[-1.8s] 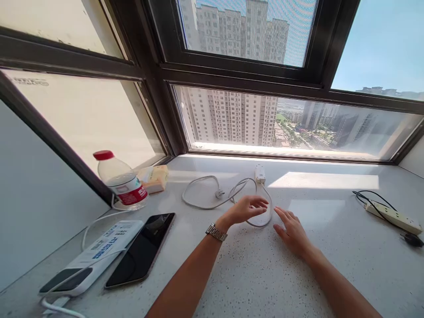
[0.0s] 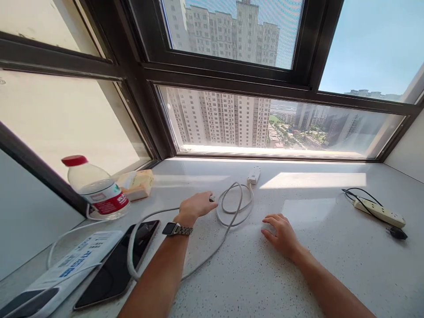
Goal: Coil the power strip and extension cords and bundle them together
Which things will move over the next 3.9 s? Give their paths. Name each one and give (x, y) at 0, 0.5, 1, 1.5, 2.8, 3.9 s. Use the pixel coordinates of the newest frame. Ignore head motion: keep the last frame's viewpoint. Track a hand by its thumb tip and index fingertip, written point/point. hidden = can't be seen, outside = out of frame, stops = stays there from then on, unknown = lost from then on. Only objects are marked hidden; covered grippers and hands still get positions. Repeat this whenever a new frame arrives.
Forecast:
white power strip with grey cord: (254, 176) (253, 177) (253, 177) (255, 176) (264, 182) (266, 180)
left hand: (215, 202)/(213, 197) (295, 245)/(291, 231) (283, 204)/(271, 223) (204, 160)/(189, 184) (148, 164)/(132, 184) (276, 216)/(277, 217)
right hand: (263, 229)/(261, 222) (245, 261)/(252, 228) (250, 248)/(262, 255) (257, 260)/(262, 260) (283, 216)/(292, 224) (262, 293)/(280, 236)

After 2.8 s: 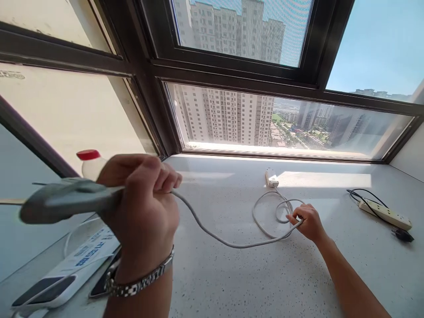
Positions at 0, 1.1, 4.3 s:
white power strip with grey cord: (272, 179) (272, 178) (309, 197)
left hand: (164, 158)/(150, 177) (282, 214)/(282, 215) unknown
right hand: (288, 214)/(296, 222) (268, 288)/(287, 233) (288, 242)/(301, 243)

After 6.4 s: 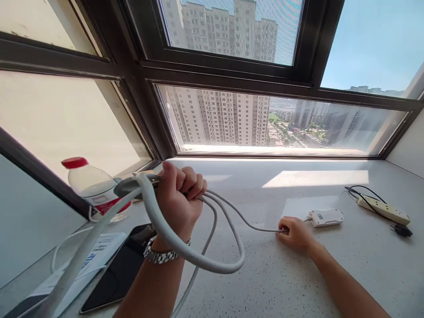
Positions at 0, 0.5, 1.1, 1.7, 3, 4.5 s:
white power strip with grey cord: (326, 217) (320, 218) (313, 219) (313, 219) (296, 209) (293, 236)
right hand: (278, 233)/(282, 235) (272, 270)/(265, 216) (280, 225)/(274, 235) (285, 220)/(267, 226) (300, 220)/(301, 203) (295, 206)/(274, 225)

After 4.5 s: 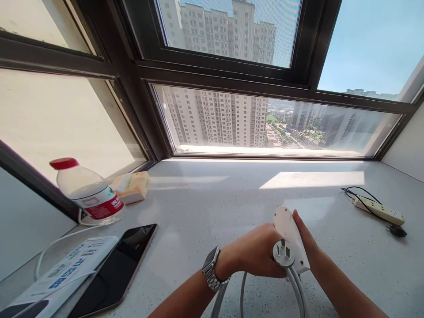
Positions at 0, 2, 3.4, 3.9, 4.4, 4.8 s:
white power strip with grey cord: (291, 238) (288, 240) (314, 197) (325, 194) (334, 191) (337, 191)
left hand: (290, 277)/(282, 271) (298, 247)/(297, 228) (273, 233)/(268, 213) unknown
right hand: (293, 208)/(271, 227) (282, 224)/(268, 229) (317, 191)/(312, 198) unknown

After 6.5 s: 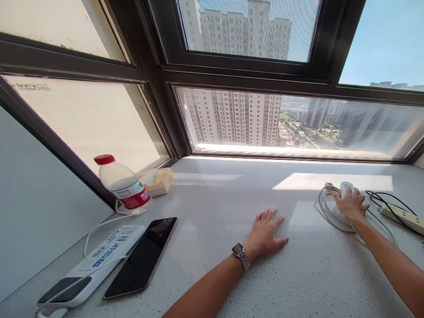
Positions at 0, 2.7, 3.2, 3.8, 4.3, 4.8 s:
white power strip with grey cord: (346, 191) (354, 180) stops
cream power strip with black cord: (404, 217) hidden hidden (393, 201) (396, 201) (414, 209)

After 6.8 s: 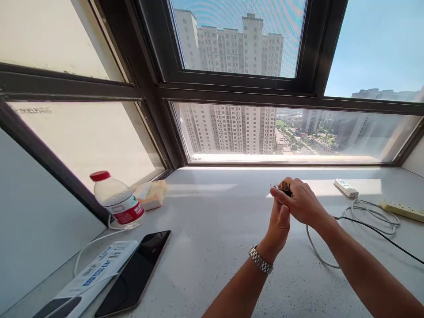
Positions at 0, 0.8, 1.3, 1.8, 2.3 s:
white power strip with grey cord: (346, 188) (338, 192) (351, 194) (373, 199) (400, 233)
cream power strip with black cord: (403, 210) (397, 219) (399, 228) (402, 240) outside
right hand: (273, 185)/(282, 192) (331, 229)/(348, 235) unknown

